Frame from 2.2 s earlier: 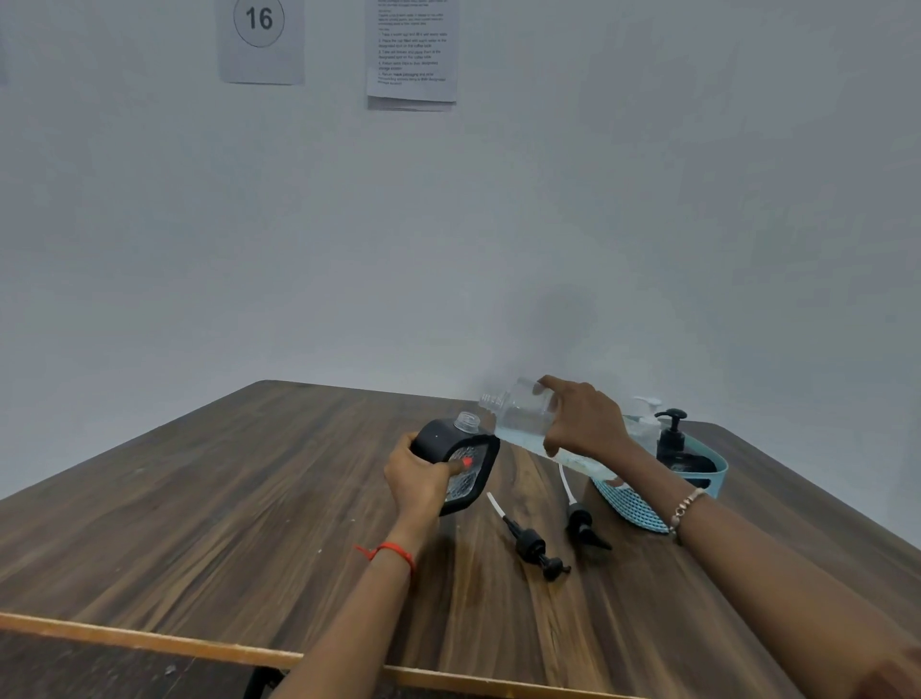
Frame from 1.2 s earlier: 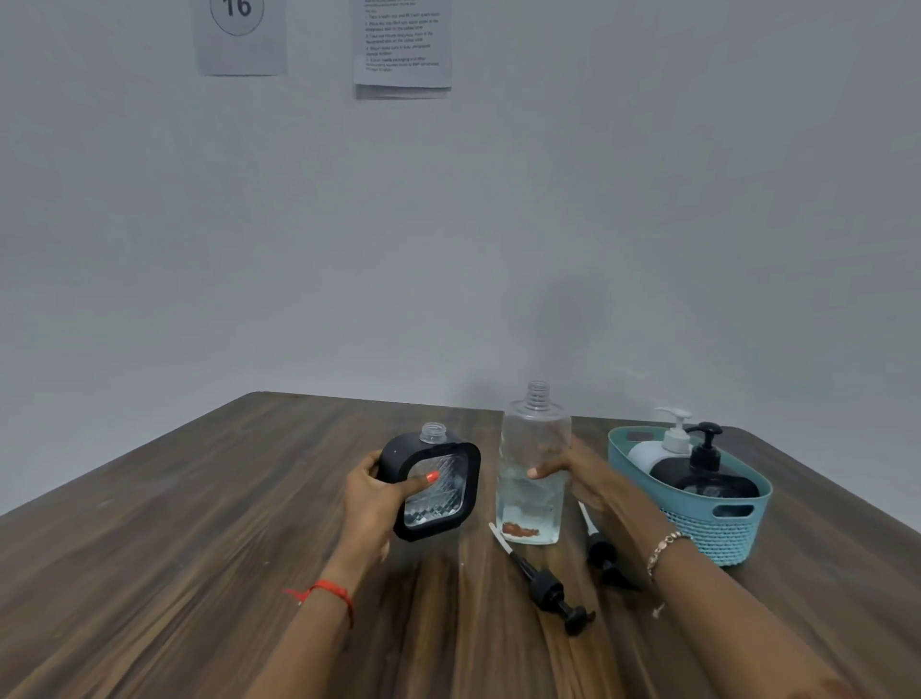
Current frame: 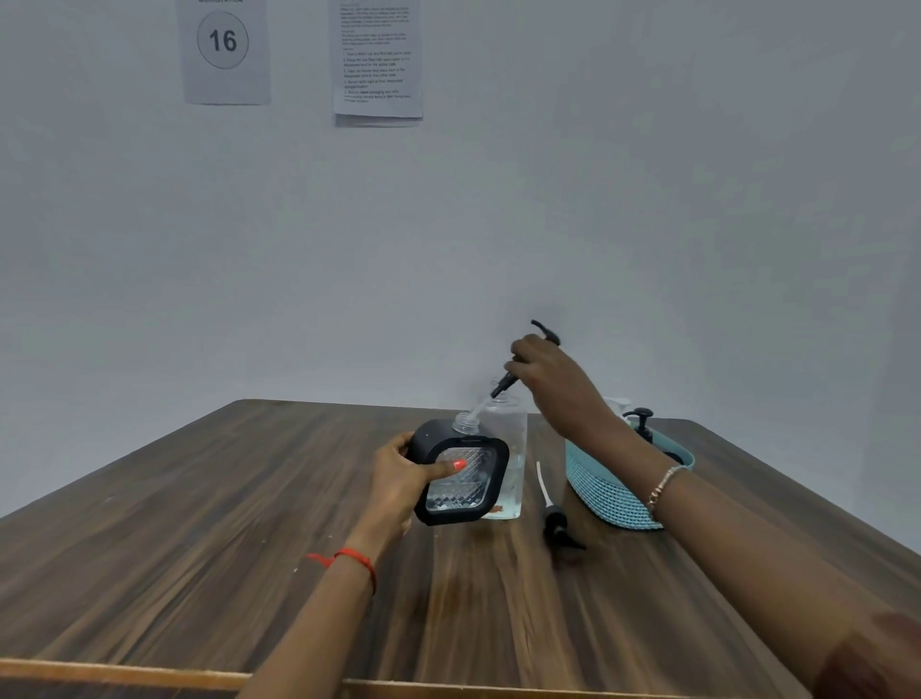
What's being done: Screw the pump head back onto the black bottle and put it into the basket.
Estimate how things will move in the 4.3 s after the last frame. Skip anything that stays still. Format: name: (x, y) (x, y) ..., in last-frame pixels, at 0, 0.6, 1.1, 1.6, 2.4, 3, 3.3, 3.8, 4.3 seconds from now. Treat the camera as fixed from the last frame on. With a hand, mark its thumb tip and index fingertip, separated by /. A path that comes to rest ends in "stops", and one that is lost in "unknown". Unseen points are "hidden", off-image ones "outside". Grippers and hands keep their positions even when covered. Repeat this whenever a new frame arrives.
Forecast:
black square bottle with clear window: (459, 474) (482, 486) (493, 487) (494, 487) (500, 489) (511, 493) (516, 496) (524, 492) (536, 491)
black pump head with short tube: (528, 357) (490, 403) (494, 414) (497, 416) (510, 414) (516, 416) (522, 419) (526, 417) (547, 416)
left hand: (465, 468)/(438, 440) (485, 476)/(466, 448) (489, 479)/(473, 451) (491, 479)/(474, 452) (500, 481)/(484, 452) (510, 485)/(492, 455) (516, 485)/(500, 456) (525, 483)/(507, 454) (546, 479)/(522, 451)
right hand: (540, 381)/(523, 384) (502, 444)/(461, 423) (498, 434)/(491, 401) (510, 407)/(519, 424) (489, 434)/(493, 426) (497, 447)/(504, 434) (488, 439)/(519, 450) (515, 437)/(516, 417) (526, 430)/(540, 410)

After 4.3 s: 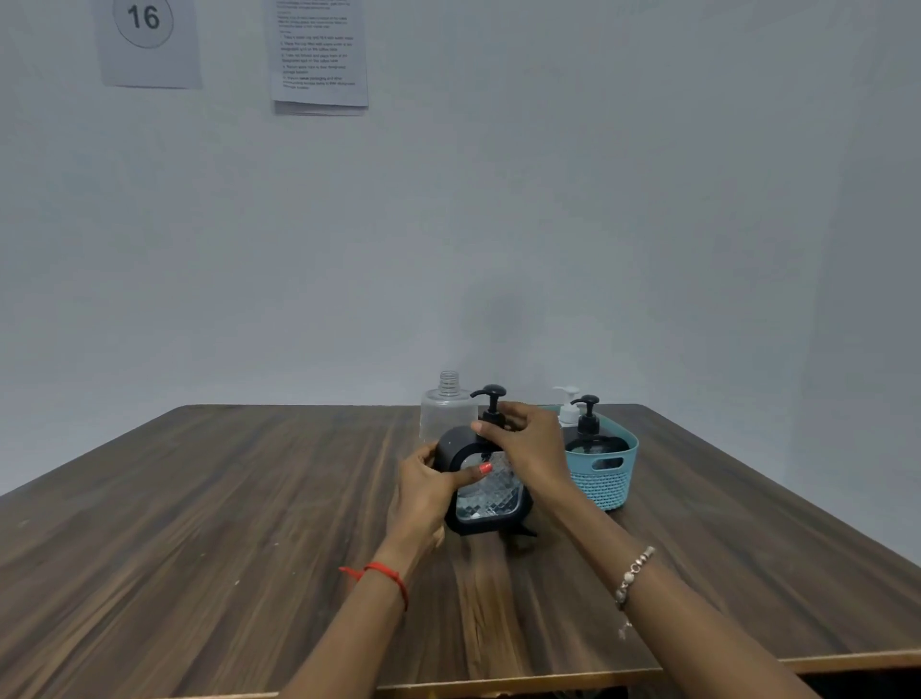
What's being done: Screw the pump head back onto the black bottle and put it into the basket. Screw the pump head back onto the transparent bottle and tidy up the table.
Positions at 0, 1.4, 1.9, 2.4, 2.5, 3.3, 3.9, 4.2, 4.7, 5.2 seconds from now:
black square bottle with clear window: (484, 483) (555, 348) (555, 385) (552, 400) (551, 402) (557, 414) (540, 415) stops
black pump head with short tube: (492, 408) (559, 305) (559, 356) (561, 379) (561, 380) (559, 396) stops
black pump head with long tube: (522, 532) (522, 532) (522, 532) (522, 532) (522, 532) (522, 532) (522, 532) (522, 532) (522, 532) (503, 520)
left hand: (492, 470)/(469, 444) (543, 343)/(536, 324) (549, 392)/(543, 378) (544, 411)/(541, 410) (544, 412)/(543, 416) (546, 414)/(545, 424) (524, 389)/(521, 391) (463, 439)/(465, 452) (424, 478)/(424, 489) (424, 464)/(423, 468)
right hand: (472, 423)/(486, 402) (576, 345)/(578, 320) (582, 390)/(579, 377) (587, 414)/(582, 400) (590, 415)/(580, 404) (602, 419)/(593, 431) (566, 378)/(541, 362) (524, 484)/(484, 468) (508, 503)/(498, 498) (500, 514)/(486, 500)

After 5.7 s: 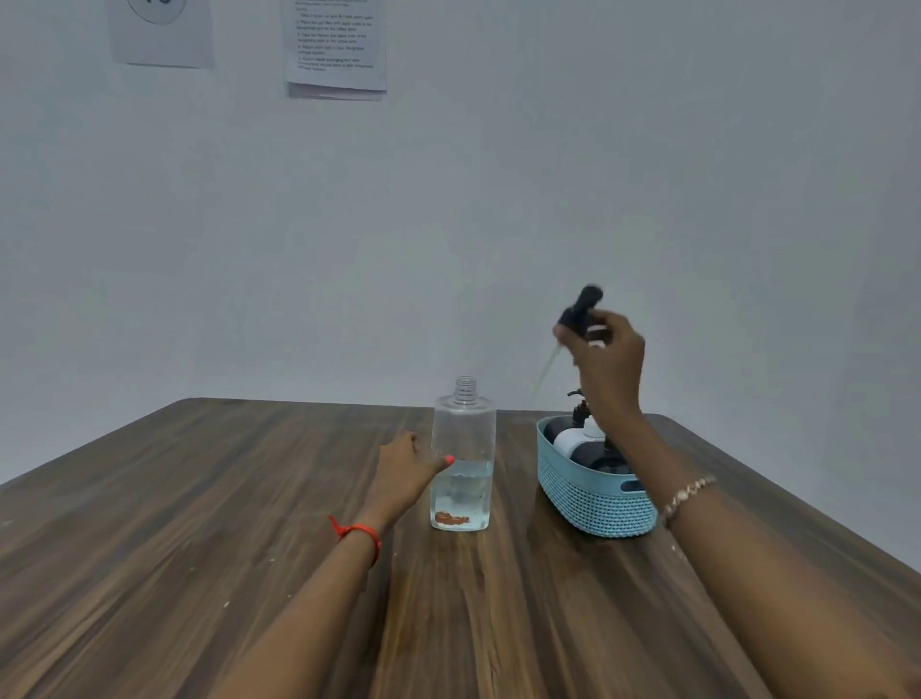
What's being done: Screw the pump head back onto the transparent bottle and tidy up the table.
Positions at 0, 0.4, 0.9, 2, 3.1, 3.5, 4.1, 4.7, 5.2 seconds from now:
black pump head with long tube: (577, 317) (556, 234) (497, 283) (467, 370) stops
left hand: (451, 455)/(430, 451) (483, 435)/(465, 407) (481, 434)/(456, 404) (479, 436)/(447, 415) stops
right hand: (557, 325)/(578, 313) (539, 238)/(543, 237) (484, 290)/(486, 292) (456, 383)/(456, 373) (455, 377)/(455, 369) (455, 379)/(455, 374) (445, 389)/(462, 378) (446, 386)/(454, 378) (448, 382)/(455, 380)

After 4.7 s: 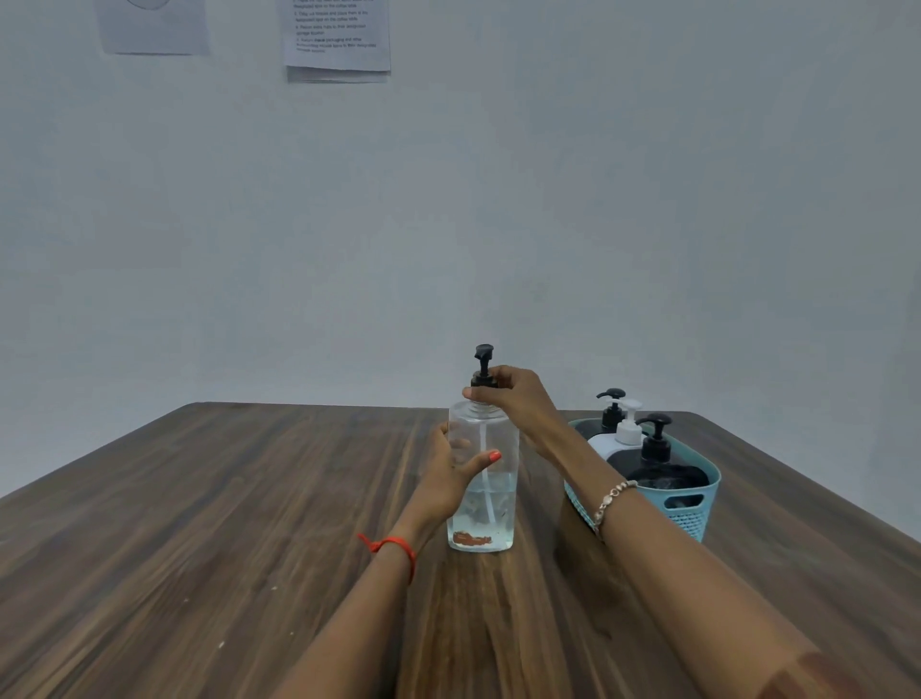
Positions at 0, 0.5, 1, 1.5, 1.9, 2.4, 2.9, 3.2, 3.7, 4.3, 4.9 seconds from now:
tall transparent bottle: (482, 474) (484, 478) (482, 477) (482, 477) (481, 477) (479, 478) (480, 481) (480, 478) (482, 476) (500, 411) (545, 374)
black pump head with long tube: (484, 378) (486, 378) (484, 378) (483, 378) (485, 377) (480, 370) (485, 372) (482, 378) (483, 379) (503, 332) (547, 318)
left hand: (499, 448)/(463, 419) (501, 446)/(466, 418) (498, 449)/(458, 420) (499, 450)/(461, 420) (496, 451)/(462, 425) (498, 452)/(465, 429) (486, 452)/(468, 427) (500, 447)/(471, 422) (475, 469)/(466, 434) (490, 403)/(483, 382) (544, 367)/(528, 354)
right hand: (463, 392)/(471, 382) (465, 387)/(472, 384) (470, 388)/(471, 381) (474, 382)/(493, 356) (476, 387)/(474, 355) (475, 391)/(473, 345) (476, 407)/(471, 348) (473, 399)/(499, 340) (488, 471)/(494, 434) (518, 406)/(520, 392) (559, 370)/(558, 355)

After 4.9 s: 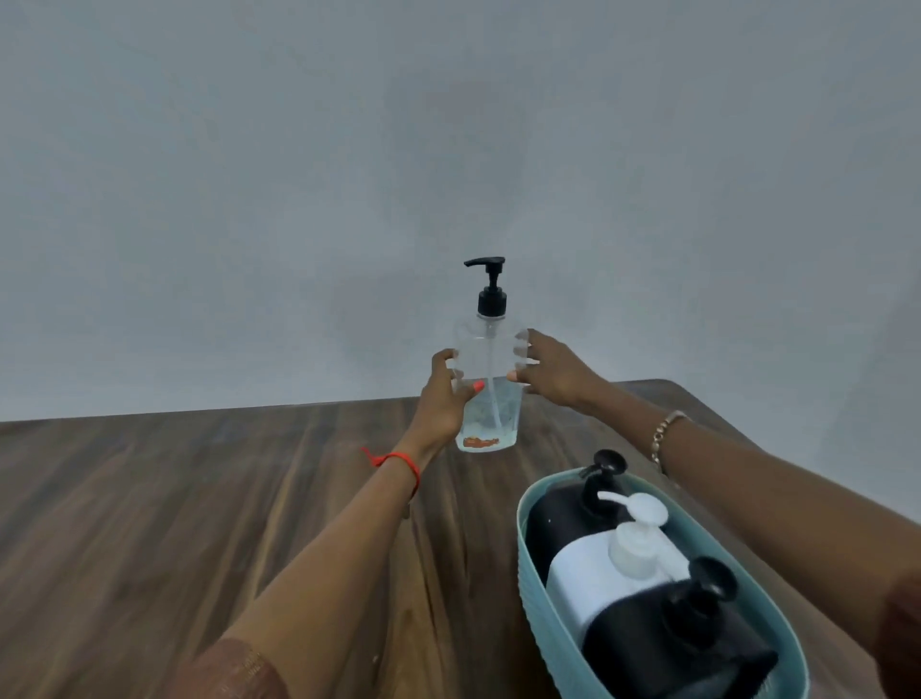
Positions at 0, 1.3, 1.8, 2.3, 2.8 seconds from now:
black square bottle with clear window: (573, 516) (571, 515) (554, 518) (322, 539) (276, 547)
black pump head with short tube: (603, 481) (602, 482) (578, 480) (327, 494) (280, 506)
teal woven basket with bottles: (651, 605) (645, 620) (608, 633) (334, 661) (283, 670)
left hand: (488, 379)/(463, 350) (550, 488)/(524, 491) (531, 587)/(534, 540) (242, 639)/(284, 571) (175, 630)/(211, 590)
right hand: (512, 378)/(509, 346) (659, 526)/(631, 522) (689, 585)/(655, 565) (430, 613)/(419, 577) (366, 622)/(376, 589)

